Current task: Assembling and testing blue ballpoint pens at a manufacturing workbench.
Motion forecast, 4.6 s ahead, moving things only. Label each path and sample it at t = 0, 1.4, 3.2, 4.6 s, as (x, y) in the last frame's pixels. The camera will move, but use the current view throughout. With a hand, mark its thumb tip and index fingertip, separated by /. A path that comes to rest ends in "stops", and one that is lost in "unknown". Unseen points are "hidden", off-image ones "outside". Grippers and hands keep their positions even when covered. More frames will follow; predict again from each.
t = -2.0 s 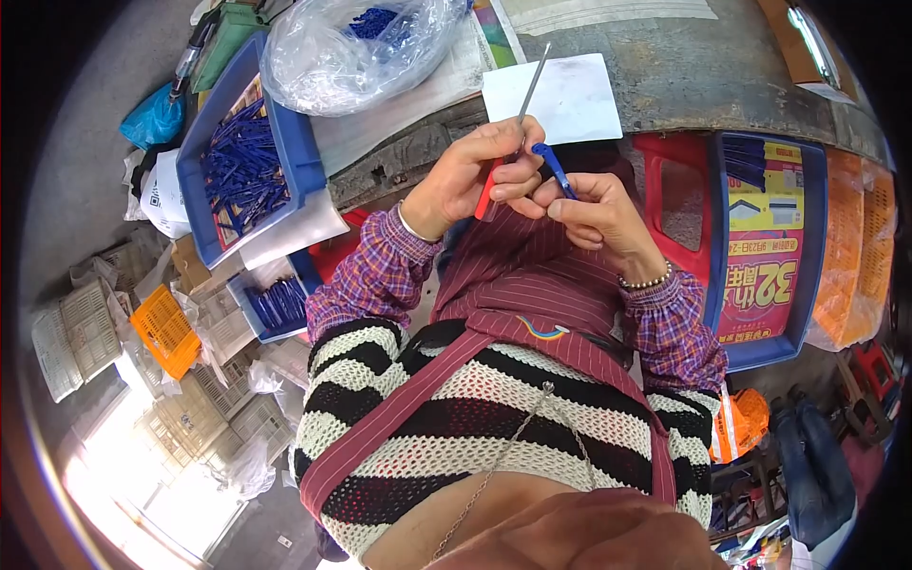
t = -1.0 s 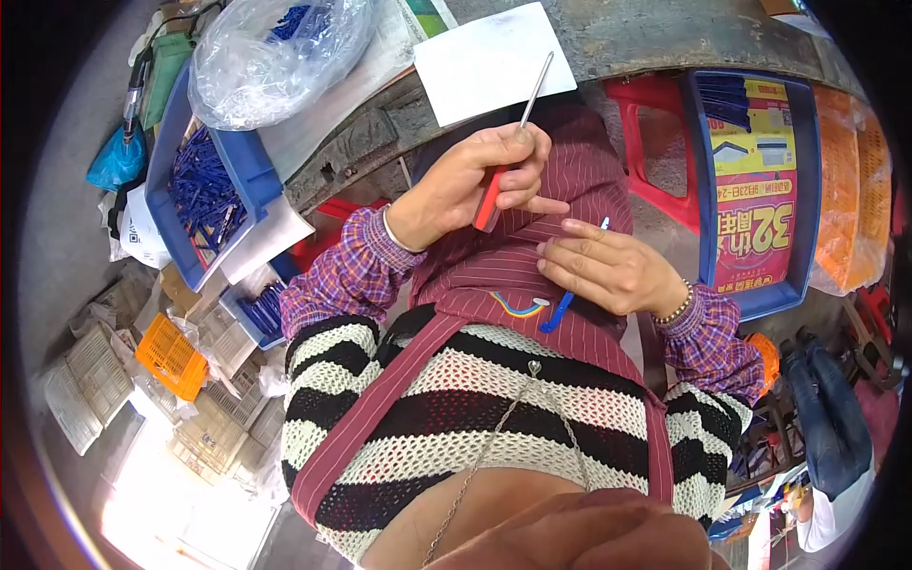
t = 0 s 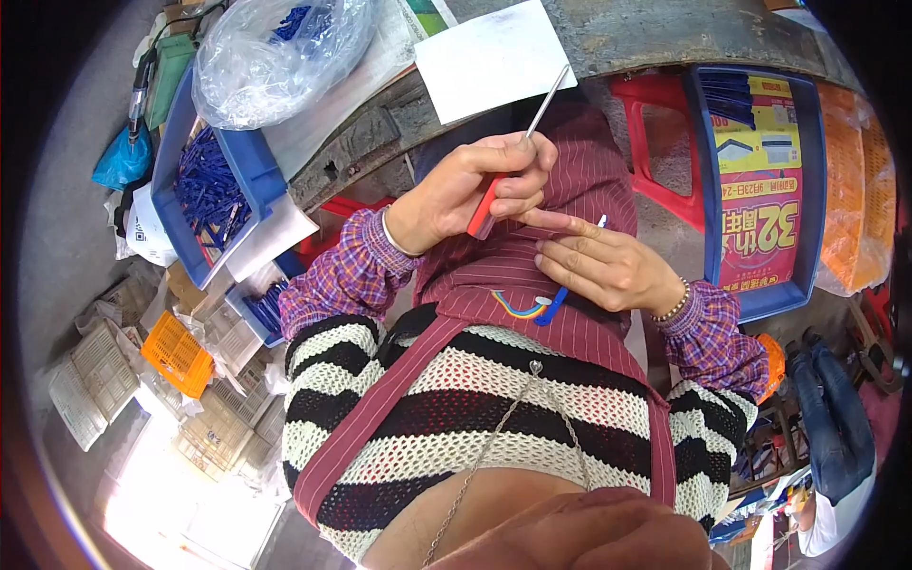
red-handled screwdriver: (519, 151) (373, 64) (457, 152) (388, 83)
blue ballpoint pen: (569, 279) (532, 140) hidden (512, 125)
left hand: (530, 138)/(545, 164) (407, 72)/(424, 54) (482, 147)/(490, 128) (435, 104)/(437, 95)
right hand: (573, 277)/(552, 258) (529, 152)/(512, 141) (497, 125)/(487, 134) (514, 111)/(490, 127)

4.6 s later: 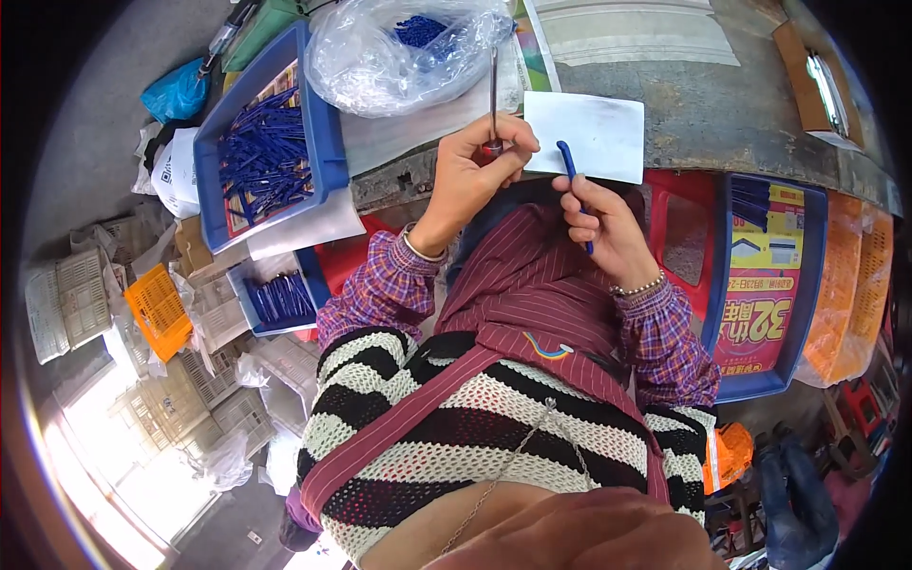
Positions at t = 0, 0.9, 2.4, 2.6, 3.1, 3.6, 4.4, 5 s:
red-handled screwdriver: (493, 121) (513, 152) (548, 92) (545, 78) (557, 20) outside outside (544, 78)
blue ballpoint pen: (576, 191) (575, 221) (546, 210) (546, 206) (555, 218) (563, 218) (568, 223) (597, 213)
thin white pen refill: hidden hidden hidden hidden hidden hidden outside (588, 74)
left hand: (526, 154)/(531, 147) (530, 203)/(532, 201) (564, 134)/(561, 133) (558, 138)/(557, 138) (563, 64)/(578, 61) outside outside (534, 85)/(540, 74)
right hand: (581, 180)/(557, 188) (571, 220)/(556, 222) (539, 212)/(528, 223) (539, 212)/(531, 226) (552, 223)/(538, 229) (560, 222)/(545, 223) (564, 227)/(550, 229) (593, 219)/(577, 206)

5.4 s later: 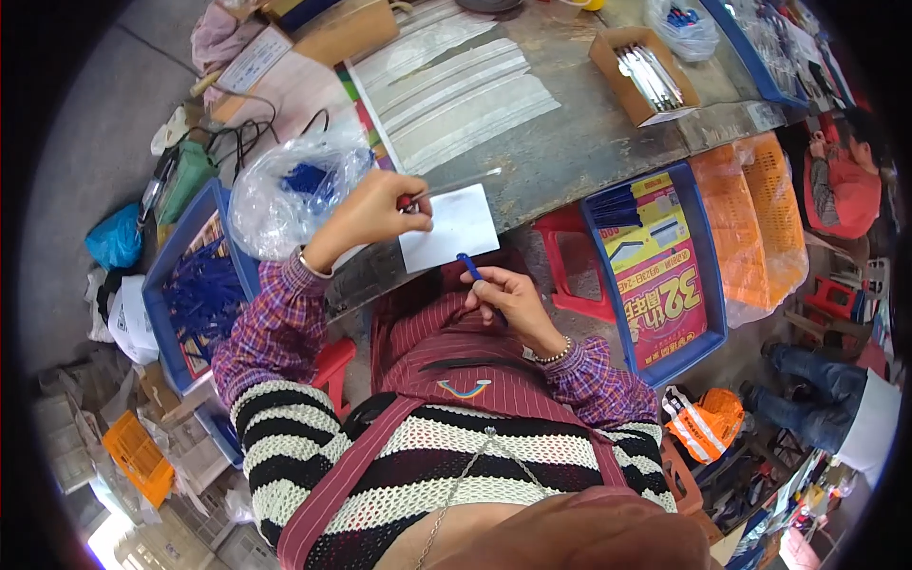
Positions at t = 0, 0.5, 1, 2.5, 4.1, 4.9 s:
red-handled screwdriver: (435, 194) (430, 179) (436, 229) (438, 248) (417, 252) (422, 214)
blue ballpoint pen: (480, 286) (495, 275) (492, 277) (469, 260) (478, 256) (465, 241)
thin white pen refill: (429, 221) (412, 213) (416, 238) (417, 244) (404, 264) (401, 225)
left hand: (426, 223)/(420, 212) (434, 208)/(436, 197) (433, 252)/(435, 243) (429, 267)/(425, 258) (416, 280)/(413, 269) (420, 239)/(417, 225)
right hand: (478, 284)/(464, 279) (503, 262)/(478, 266) (496, 263)/(470, 264) (465, 263)/(456, 274) (475, 263)/(480, 255) (476, 244)/(468, 235)

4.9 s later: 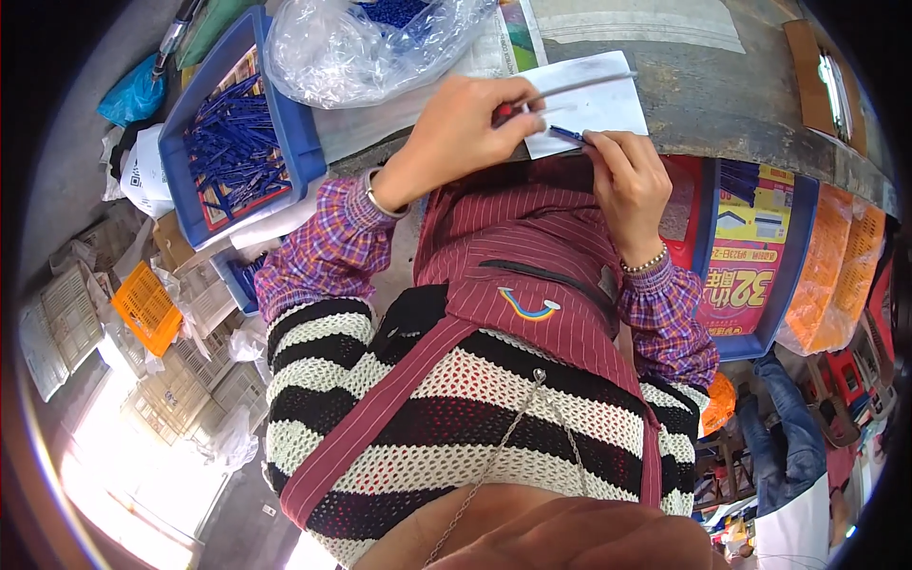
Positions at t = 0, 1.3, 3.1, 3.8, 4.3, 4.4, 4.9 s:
red-handled screwdriver: (549, 94) (568, 114) (579, 108) (584, 120) (585, 120) stops
thin white pen refill: (547, 111) (548, 133) hidden hidden hidden hidden hidden

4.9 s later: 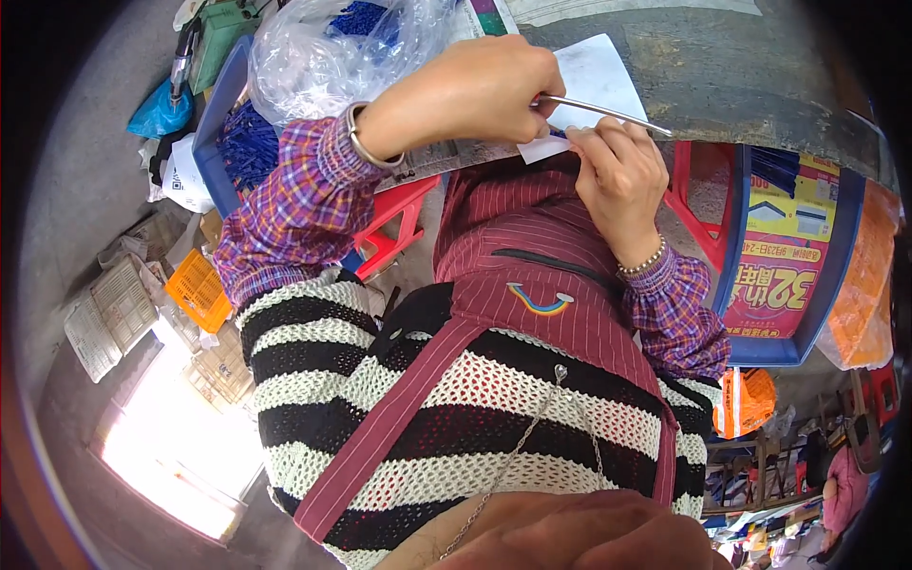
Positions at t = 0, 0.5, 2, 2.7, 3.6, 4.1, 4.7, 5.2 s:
red-handled screwdriver: (584, 105) (588, 106) (586, 105) (595, 128) (598, 140) (578, 142) (582, 130) (544, 116)
left hand: (534, 118)/(529, 106) (534, 118)/(540, 105) (532, 117)/(534, 105) (542, 128)/(537, 119) (549, 140)/(545, 133) (535, 152)/(530, 146) (541, 145)/(533, 137) (534, 141)/(522, 133)

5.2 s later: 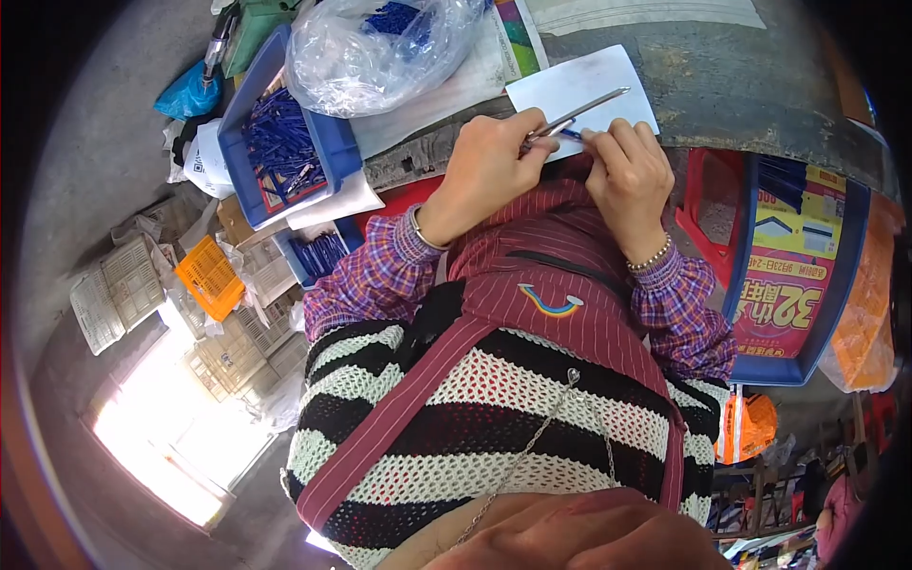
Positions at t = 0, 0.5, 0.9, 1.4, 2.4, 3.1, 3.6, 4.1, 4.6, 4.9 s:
red-handled screwdriver: (561, 121) (522, 89) (496, 15) (485, 38) (469, 79) (503, 164) (443, 84) outside outside (388, 6)
blue ballpoint pen: (587, 140) (591, 137) (605, 143) (600, 140) (569, 115) (557, 137) (552, 164) (565, 158) (610, 158) (671, 129)
thin white pen refill: (557, 137) (533, 113) (467, 29) outside hidden hidden hidden hidden hidden hidden
left hand: (551, 144)/(540, 136) (529, 128)/(528, 119) (495, 45)/(491, 34) unknown
right hand: (601, 152)/(596, 142) (602, 143)/(602, 138) (613, 149)/(614, 141) (612, 147)/(616, 139) (545, 124)/(558, 117) (525, 137)/(515, 138) (529, 156)/(522, 156) (553, 163)/(542, 140) (607, 165)/(597, 144) (664, 132)/(670, 113)

